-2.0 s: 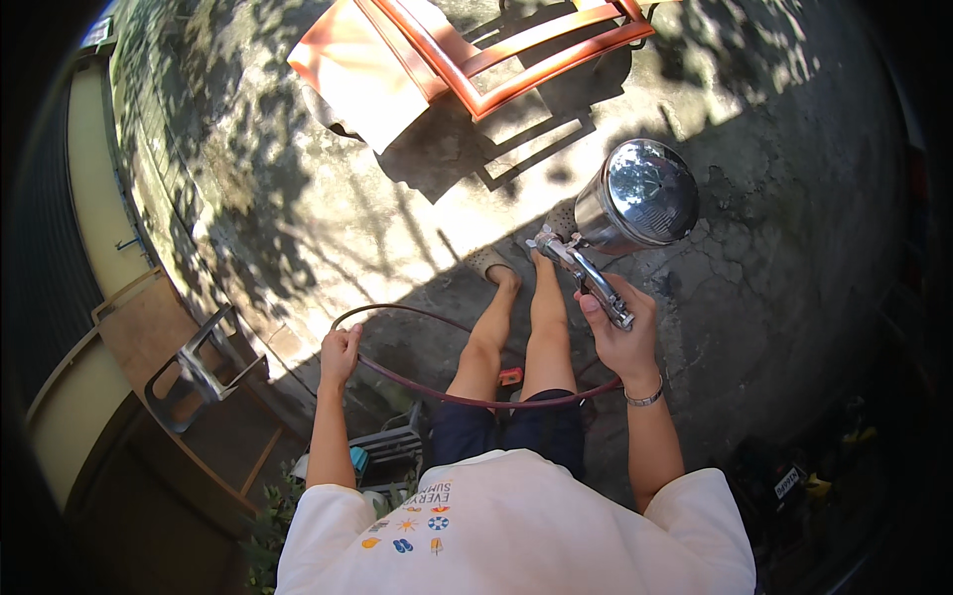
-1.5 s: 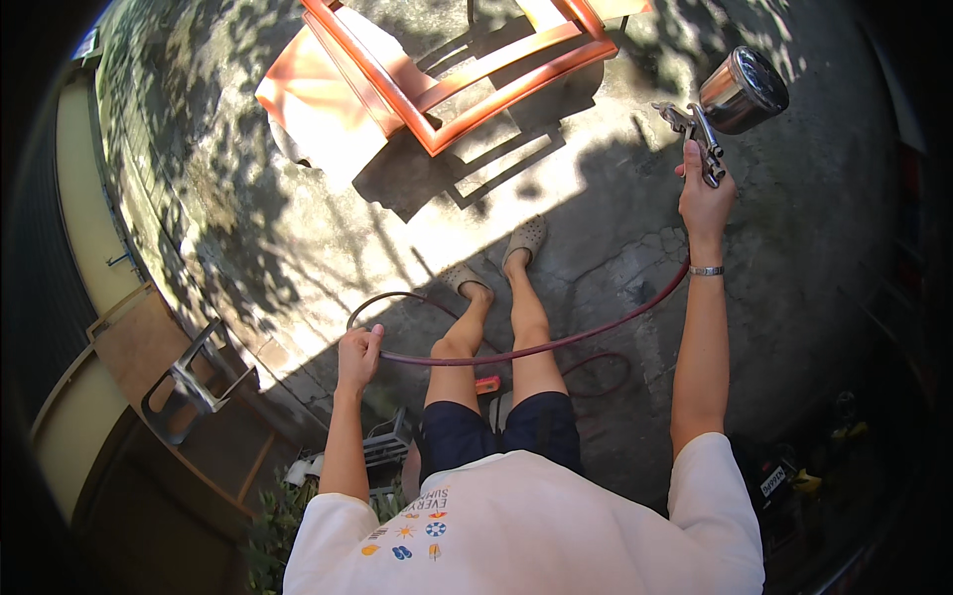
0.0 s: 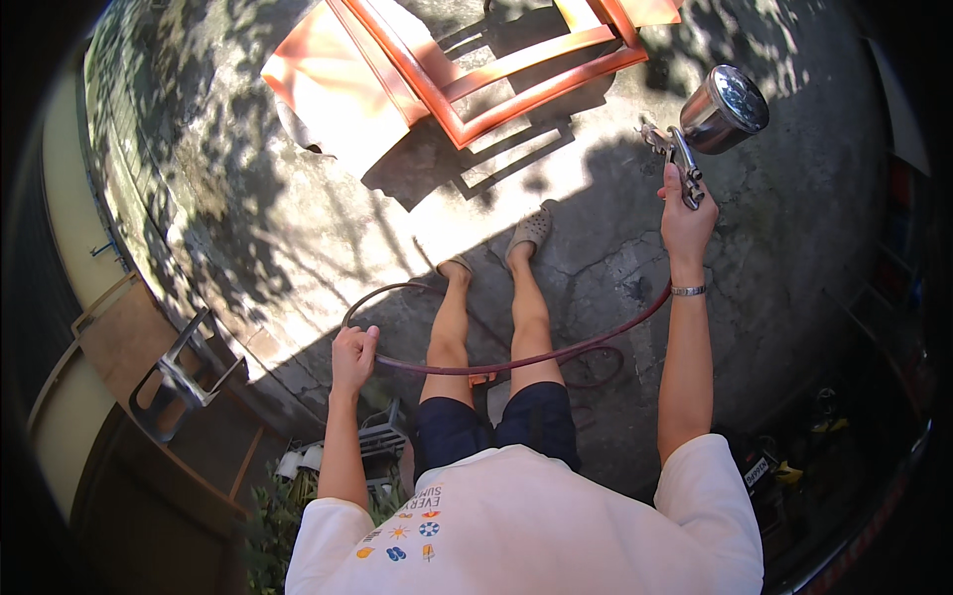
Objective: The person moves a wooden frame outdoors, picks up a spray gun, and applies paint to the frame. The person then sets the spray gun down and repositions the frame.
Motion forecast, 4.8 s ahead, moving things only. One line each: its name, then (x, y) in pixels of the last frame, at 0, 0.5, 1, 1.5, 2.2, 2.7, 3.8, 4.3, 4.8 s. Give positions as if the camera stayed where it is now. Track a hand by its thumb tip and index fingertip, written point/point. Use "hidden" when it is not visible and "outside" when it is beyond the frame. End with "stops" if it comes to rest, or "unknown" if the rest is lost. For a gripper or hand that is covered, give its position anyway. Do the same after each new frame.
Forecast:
metal spray gun with paint cup: (700, 131) (781, 90) (494, 173) outside outside outside hidden outside hidden
red air hose: (469, 370) (513, 343) (394, 404) (396, 321) (373, 292) (367, 292) (373, 242) (317, 293) (380, 204)
left hand: (376, 328)/(365, 354) (407, 317)/(393, 342) (311, 331)/(306, 355) (274, 308)/(269, 334) (224, 288)/(242, 321) (224, 283)/(238, 318) (232, 245)/(236, 276) (204, 272)/(212, 301) (233, 228)/(233, 260)
right hand: (669, 166)/(668, 176) (760, 105)/(751, 121) (472, 266)/(486, 261) outside outside outside outside outside outside

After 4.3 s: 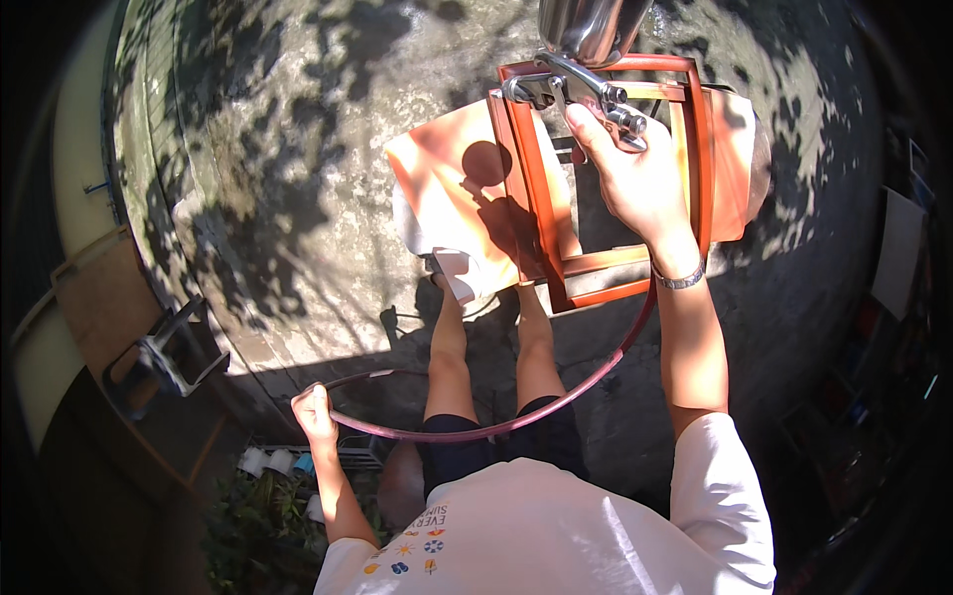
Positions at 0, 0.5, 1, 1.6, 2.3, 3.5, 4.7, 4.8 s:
metal spray gun with paint cup: (581, 52) (763, 75) (807, 175) (644, 162) (789, 318) (539, 463) (377, 117) (410, 175)
red air hose: (454, 436) (523, 390) (516, 372) (438, 432) (455, 371) (227, 266) (157, 86) (163, 96)
left hand: (319, 384)/(324, 409) (381, 372)/(376, 398) (372, 365)/(370, 396) (319, 385)/(322, 415) (338, 386)/(320, 399) (175, 106)/(155, 131) outside outside
right hand: (573, 117)/(572, 122) (743, 96)/(740, 119) (783, 173)/(765, 184) (619, 215)/(616, 218) (756, 322)/(732, 313) (494, 446)/(489, 428) (309, 113)/(321, 118) (347, 147)/(350, 155)

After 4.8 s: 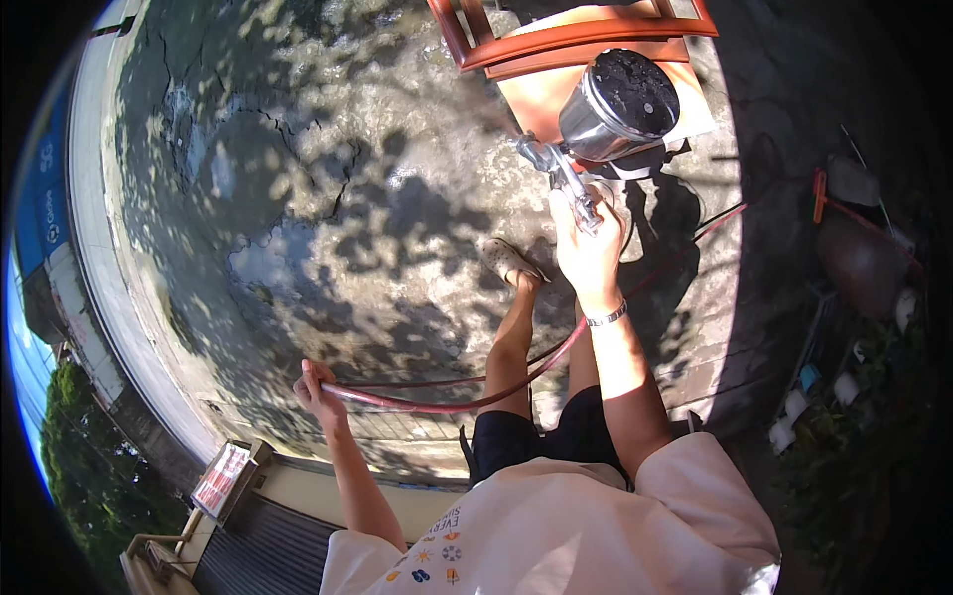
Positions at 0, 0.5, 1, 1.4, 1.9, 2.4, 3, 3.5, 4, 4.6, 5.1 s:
metal spray gun with paint cup: (590, 137) (778, 106) (828, 133) (673, 120) (577, 93) (797, 91) (767, 56) (541, 2) (73, 221) outside hidden
red air hose: (439, 409) (544, 319) (565, 294) (454, 370) (411, 396) (521, 302) (508, 338) (443, 315) (338, 448) (401, 436) (383, 356)
left hand: (301, 361)/(322, 386) (371, 299)/(377, 340) (389, 272)/(390, 316) (304, 311)/(319, 347) (284, 317)/(297, 349) (352, 254)/(345, 299) (362, 235)/(355, 271) (373, 254)/(378, 263) (326, 413)/(339, 387) (377, 449)/(375, 422) (333, 344)/(332, 331)
right hand: (554, 200)/(562, 199) (749, 123)/(743, 130) (804, 135)/(791, 140) (629, 165)/(633, 170) (538, 160)/(548, 163) (767, 103)/(762, 117) (753, 92)/(743, 121) (431, 147)/(463, 170) (205, 417)/(264, 390) outside (173, 583)/(182, 551)

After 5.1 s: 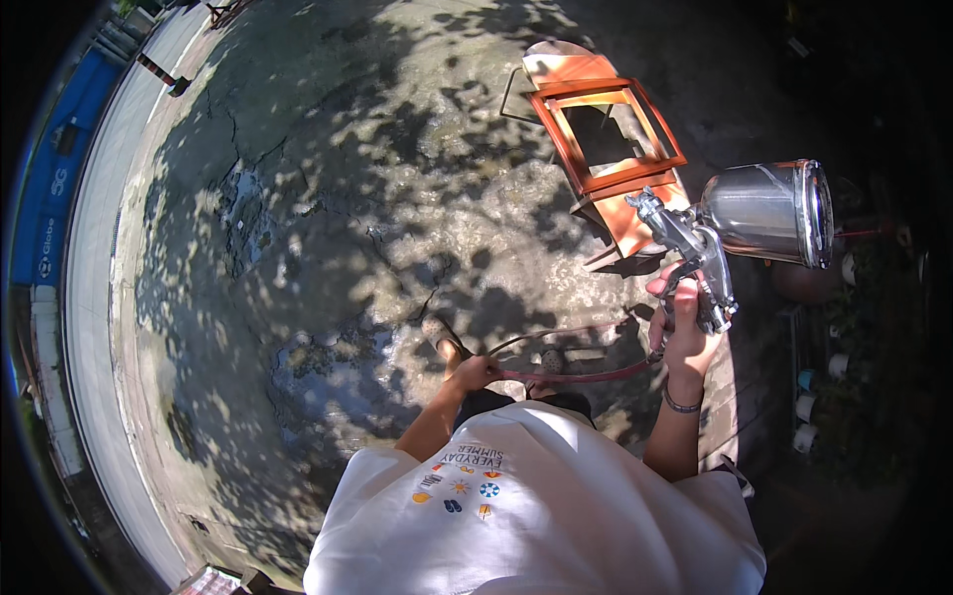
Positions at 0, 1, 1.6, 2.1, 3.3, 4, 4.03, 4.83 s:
metal spray gun with paint cup: (721, 226) (668, 252) (559, 254) (499, 126) (579, 216) (505, 90) (508, 92) (611, 211)
red air hose: (551, 378) (405, 253) (414, 163) (392, 111) (420, 167) (413, 98) (413, 97) (452, 144)
left hand: (506, 376)/(496, 372) (367, 206)/(366, 204) (409, 129)/(405, 124) (402, 89)/(411, 84) (420, 128)/(422, 120) (425, 86)/(435, 84) (426, 87)/(436, 84) (451, 113)/(453, 104)
right hand: (684, 285)/(669, 276) (627, 242)/(616, 252) (544, 237)/(534, 247) (467, 113)/(467, 120) (558, 203)/(550, 211) (480, 75)/(477, 82) (483, 77)/(479, 84) (594, 199)/(579, 209)

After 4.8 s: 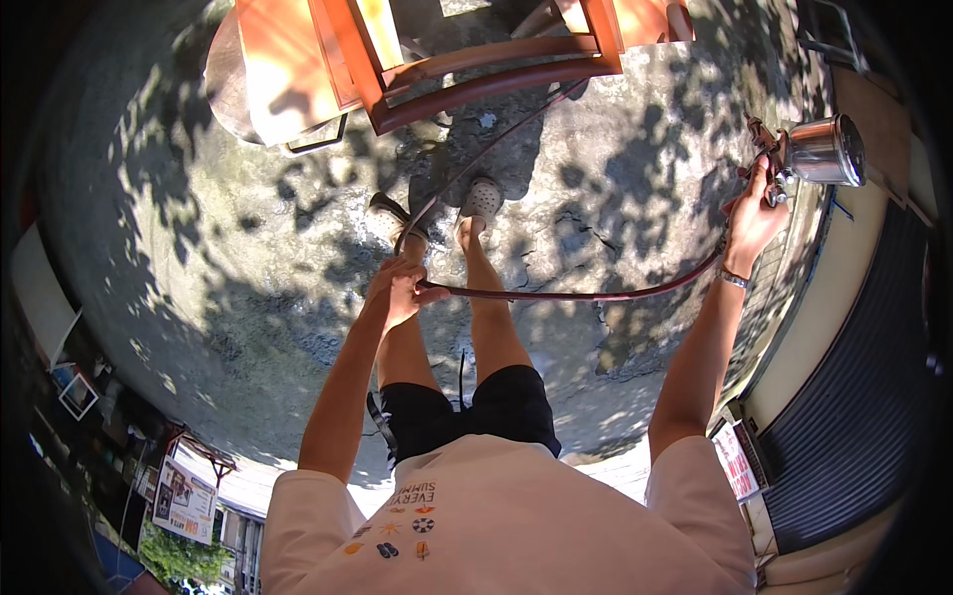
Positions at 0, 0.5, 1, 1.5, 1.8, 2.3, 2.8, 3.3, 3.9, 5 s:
metal spray gun with paint cup: (797, 156) (610, 127) (530, 105) (775, 156) (710, 184) (468, 247) (754, 155) (676, 122) outside outside
red air hose: (514, 295) (432, 330) (421, 330) (482, 298) (460, 312) (386, 319) (479, 294) (465, 317) (451, 304) (523, 257)
left hand: (442, 296)/(415, 289) (394, 318)/(376, 298) (382, 315)/(367, 293) (425, 296)/(400, 283) (403, 302)/(381, 287) (370, 310)/(355, 287) (432, 287)/(405, 278) (425, 303)/(403, 290) (396, 306)/(379, 300) (446, 308)/(446, 313)
right hand: (760, 155)/(742, 169) (562, 200)/(568, 216) (488, 189)/(508, 203) (736, 153)/(725, 165) (669, 200)/(658, 207) (452, 309)/(462, 297) (721, 165)/(709, 171) (640, 173)/(632, 189) outside outside

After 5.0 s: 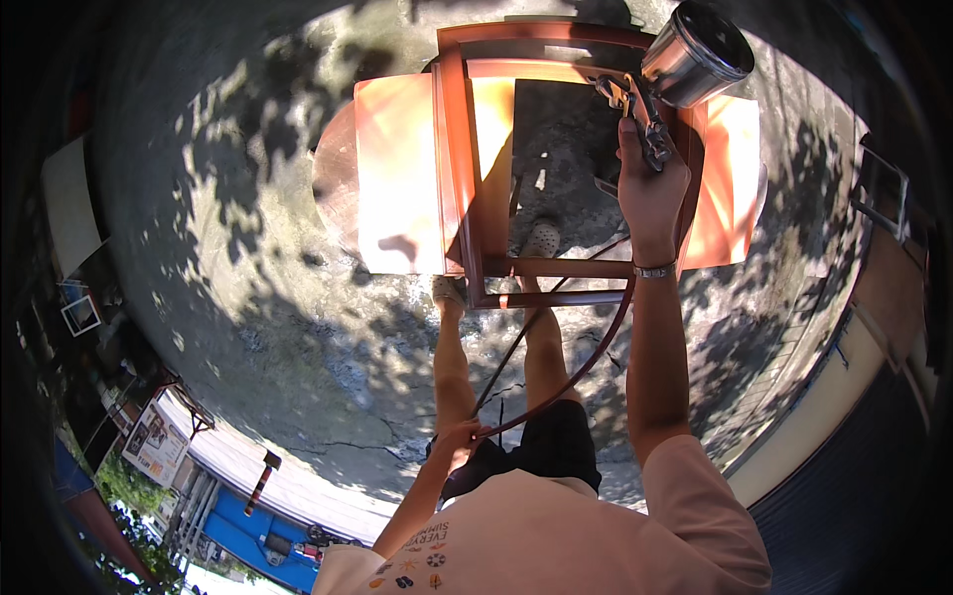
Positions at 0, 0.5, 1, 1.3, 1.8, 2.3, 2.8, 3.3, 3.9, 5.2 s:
metal spray gun with paint cup: (666, 82) (837, 155) (702, 42) (511, 7) (728, 63) (821, 165) (559, 110) (819, 197) (813, 522) (875, 491)
red air hose: (543, 405) (595, 384) (590, 406) (571, 396) (587, 401) (587, 377) (507, 411) (569, 367) (598, 434) (812, 526)
left hand: (480, 424)/(479, 429) (522, 423)/(509, 427) (512, 427)/(500, 430) (504, 426)/(496, 432) (515, 422)/(501, 427) (506, 410)/(499, 414) (449, 417)/(455, 414) (487, 402)/(486, 399) (509, 417)/(507, 409) (849, 522)/(856, 524)
right hand: (623, 129)/(629, 127) (802, 156)/(796, 169) (675, 89)/(670, 122) (493, 43)/(509, 67) (704, 102)/(710, 126) (786, 163)/(772, 180) (533, 174)/(537, 176) (781, 196)/(768, 197) (784, 527)/(774, 508) (852, 502)/(849, 494)

